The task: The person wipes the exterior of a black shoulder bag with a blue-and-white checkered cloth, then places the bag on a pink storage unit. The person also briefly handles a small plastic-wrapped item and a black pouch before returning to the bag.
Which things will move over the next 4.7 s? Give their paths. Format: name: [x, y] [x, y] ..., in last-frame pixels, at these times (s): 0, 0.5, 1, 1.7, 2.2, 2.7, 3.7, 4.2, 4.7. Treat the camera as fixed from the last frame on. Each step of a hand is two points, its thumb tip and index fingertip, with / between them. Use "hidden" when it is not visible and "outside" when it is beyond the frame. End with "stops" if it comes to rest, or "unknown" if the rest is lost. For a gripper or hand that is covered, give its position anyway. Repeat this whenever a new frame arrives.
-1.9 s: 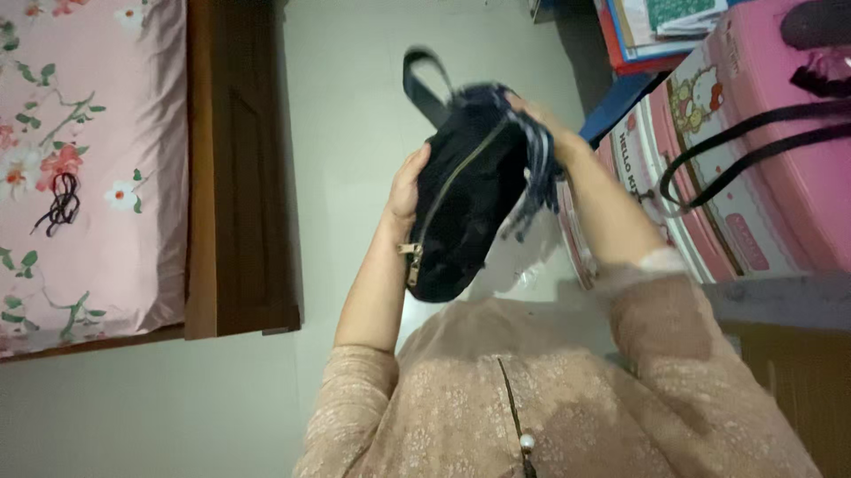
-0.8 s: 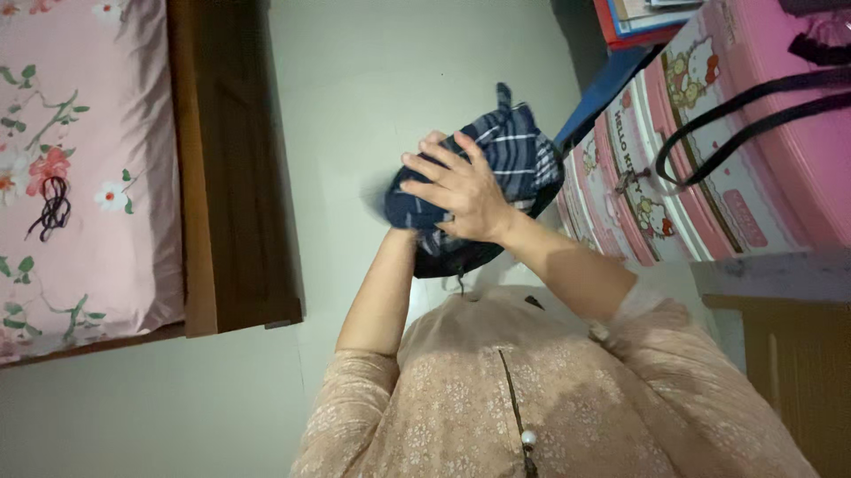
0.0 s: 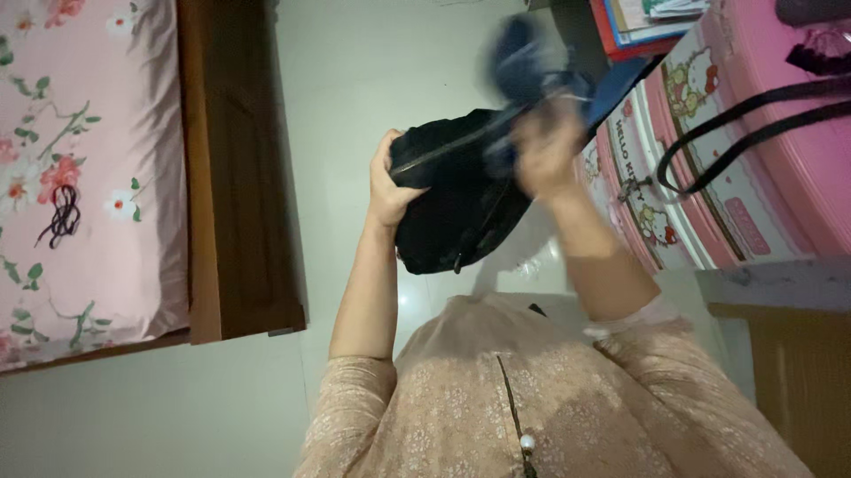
black zippered backpack: [456, 197] [461, 210] [454, 199] [414, 161] [390, 149] [416, 153] [462, 135] [475, 230] [422, 148]
blue-and-white checkered cloth: [535, 93] [533, 115] [498, 110] [466, 182] [494, 120] [560, 76] [492, 185] [451, 132] [571, 71]
left hand: [436, 179]/[419, 148] [434, 187]/[426, 147] [434, 165]/[432, 115] [338, 90]/[369, 75] [302, 110]/[331, 79] [374, 119]/[376, 80] [400, 145]/[439, 131] [411, 164]/[441, 153] [336, 122]/[388, 91]
right hand: [533, 121]/[553, 103] [522, 113]/[536, 126] [499, 128]/[513, 126] [457, 233]/[453, 213] [507, 103]/[523, 74] [540, 101]/[552, 80] [467, 230]/[480, 203] [477, 156]/[471, 119] [566, 94]/[560, 91]

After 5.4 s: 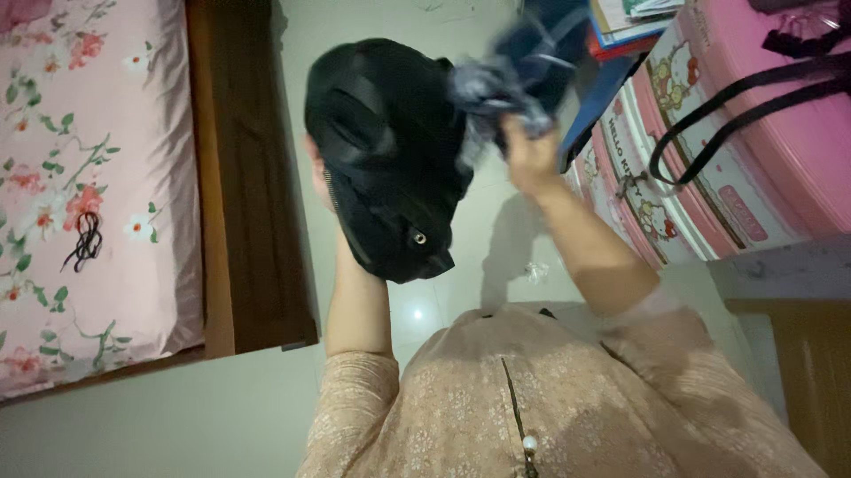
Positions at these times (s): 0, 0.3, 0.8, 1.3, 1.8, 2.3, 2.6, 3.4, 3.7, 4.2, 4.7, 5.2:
black zippered backpack: [388, 159] [395, 178] [398, 176] [409, 188] [419, 206] [386, 166] [373, 155] [334, 242] [321, 196] [289, 193] [365, 196] [391, 214]
blue-and-white checkered cloth: [519, 80] [458, 138] [436, 72] [530, 56] [496, 125] [428, 130] [405, 121] [373, 155] [400, 186] [498, 232] [605, 135] [401, 122]
left hand: [304, 136]/[348, 106] [318, 141]/[359, 106] [318, 139]/[362, 108] [327, 145]/[366, 120] [342, 142]/[379, 122] [339, 138]/[337, 139] [373, 201]/[394, 198] [344, 162]/[373, 141] [324, 137]/[351, 107] [271, 113]/[286, 94] [261, 128]/[271, 124] [364, 110]/[392, 106]
right hand: [500, 120]/[492, 108] [441, 177]/[440, 141] [458, 116]/[457, 85] [510, 91]/[503, 108] [480, 144]/[489, 151] [418, 108]/[414, 104] [386, 134]/[385, 113] [382, 193]/[393, 147] [398, 228]/[395, 196] [495, 246]/[490, 223] [593, 130]/[599, 122] [387, 147]/[386, 109]

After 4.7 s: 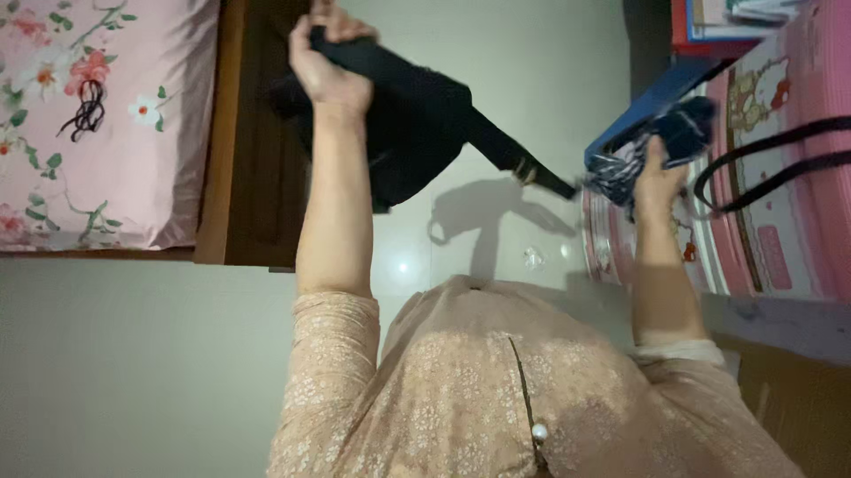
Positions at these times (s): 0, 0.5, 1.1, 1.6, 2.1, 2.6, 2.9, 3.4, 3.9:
black zippered backpack: [399, 133] [420, 161] [411, 113] [388, 140] [382, 143] [369, 124] [360, 140] [374, 107] [440, 163]
blue-and-white checkered cloth: [652, 149] [464, 64] [465, 74] [563, 38] [453, 106] [454, 108] [457, 184] [522, 235] [512, 146]
left hand: [312, 20]/[326, 18] [428, 38]/[456, 46] [406, 141]/[407, 144] [426, 100]/[452, 81] [423, 104]/[442, 93] [414, 80]/[446, 85] [392, 73]/[426, 80] [310, 56]/[345, 25] [390, 67]/[424, 51]
right hand: [642, 139]/[650, 133] [441, 87]/[452, 45] [456, 54]/[455, 19] [540, 39]/[571, 9] [445, 125]/[455, 106] [451, 123]/[445, 112] [437, 157]/[436, 137] [519, 252]/[513, 216] [498, 152]/[494, 133]

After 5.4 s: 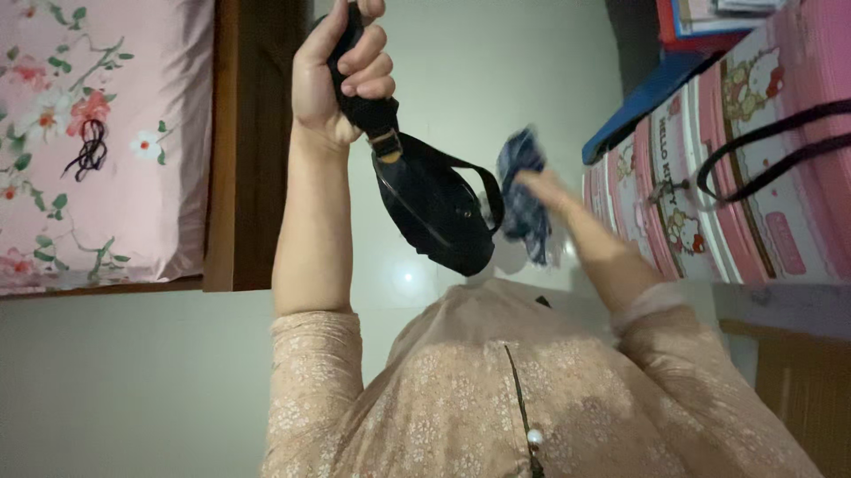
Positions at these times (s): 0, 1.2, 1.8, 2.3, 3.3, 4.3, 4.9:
black zippered backpack: [432, 199] [423, 126] [493, 98] [481, 63] [435, 109] outside [445, 30]
blue-and-white checkered cloth: [525, 197] [471, 124] [516, 187] [539, 207] [579, 100] outside outside
left hand: [335, 3]/[363, 24] [425, 116]/[454, 114] outside outside [443, 61]/[435, 34] outside outside/[462, 16]
right hand: [511, 182]/[508, 173] [462, 146]/[462, 117] [495, 209]/[503, 171] [538, 193]/[547, 176] [583, 105]/[594, 88] outside outside

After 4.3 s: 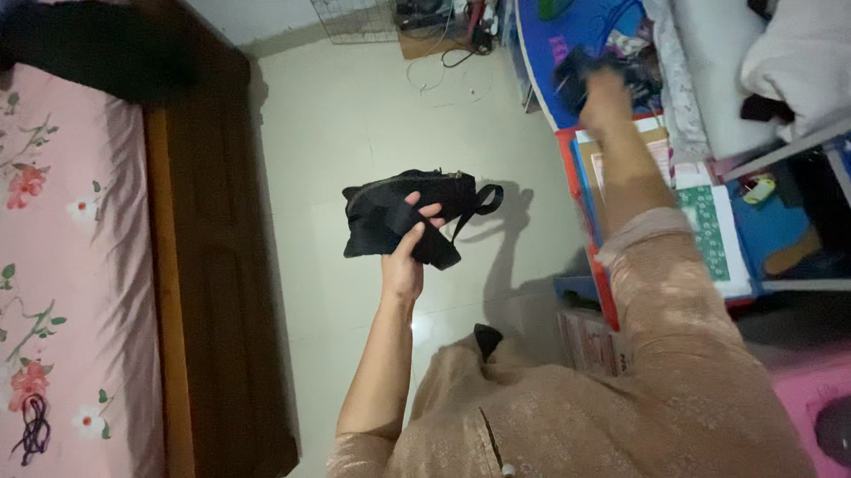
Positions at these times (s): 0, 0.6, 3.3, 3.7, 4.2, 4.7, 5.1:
black zippered backpack: [399, 212] [421, 252] outside outside outside outside outside
blue-and-white checkered cloth: [592, 80] [566, 107] stops
left hand: [421, 229]/[415, 197] [426, 223]/[436, 222] outside outside outside outside outside
right hand: [590, 105]/[594, 69] [431, 216]/[420, 197] unknown

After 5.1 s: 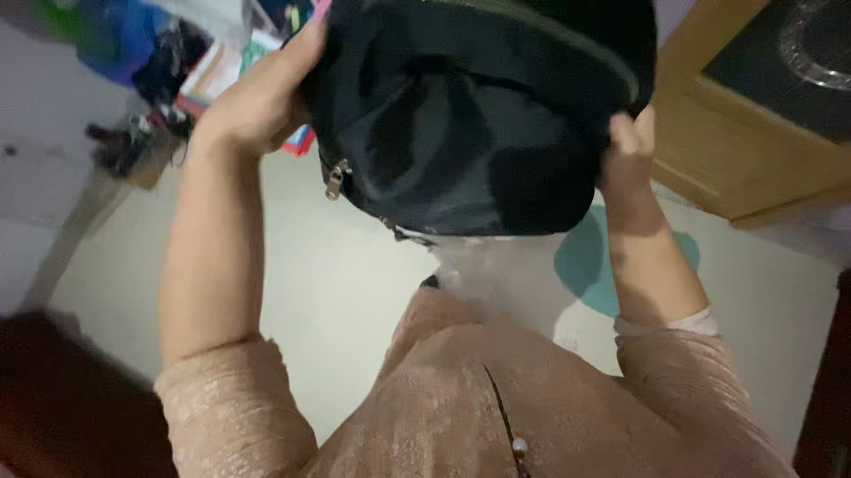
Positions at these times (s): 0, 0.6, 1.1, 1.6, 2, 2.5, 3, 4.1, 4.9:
black zippered backpack: [472, 119] outside outside outside outside outside outside stops
black flap pouch with thin strap: [527, 32] [527, 32] [527, 32] [527, 32] [527, 32] [527, 32] [541, 56] outside [511, 62]
left hand: [315, 39]/[348, 61] outside outside outside outside outside outside outside [444, 36]/outside
right hand: [615, 118]/[622, 78] outside outside outside outside outside [575, 5]/outside outside [572, 60]/outside

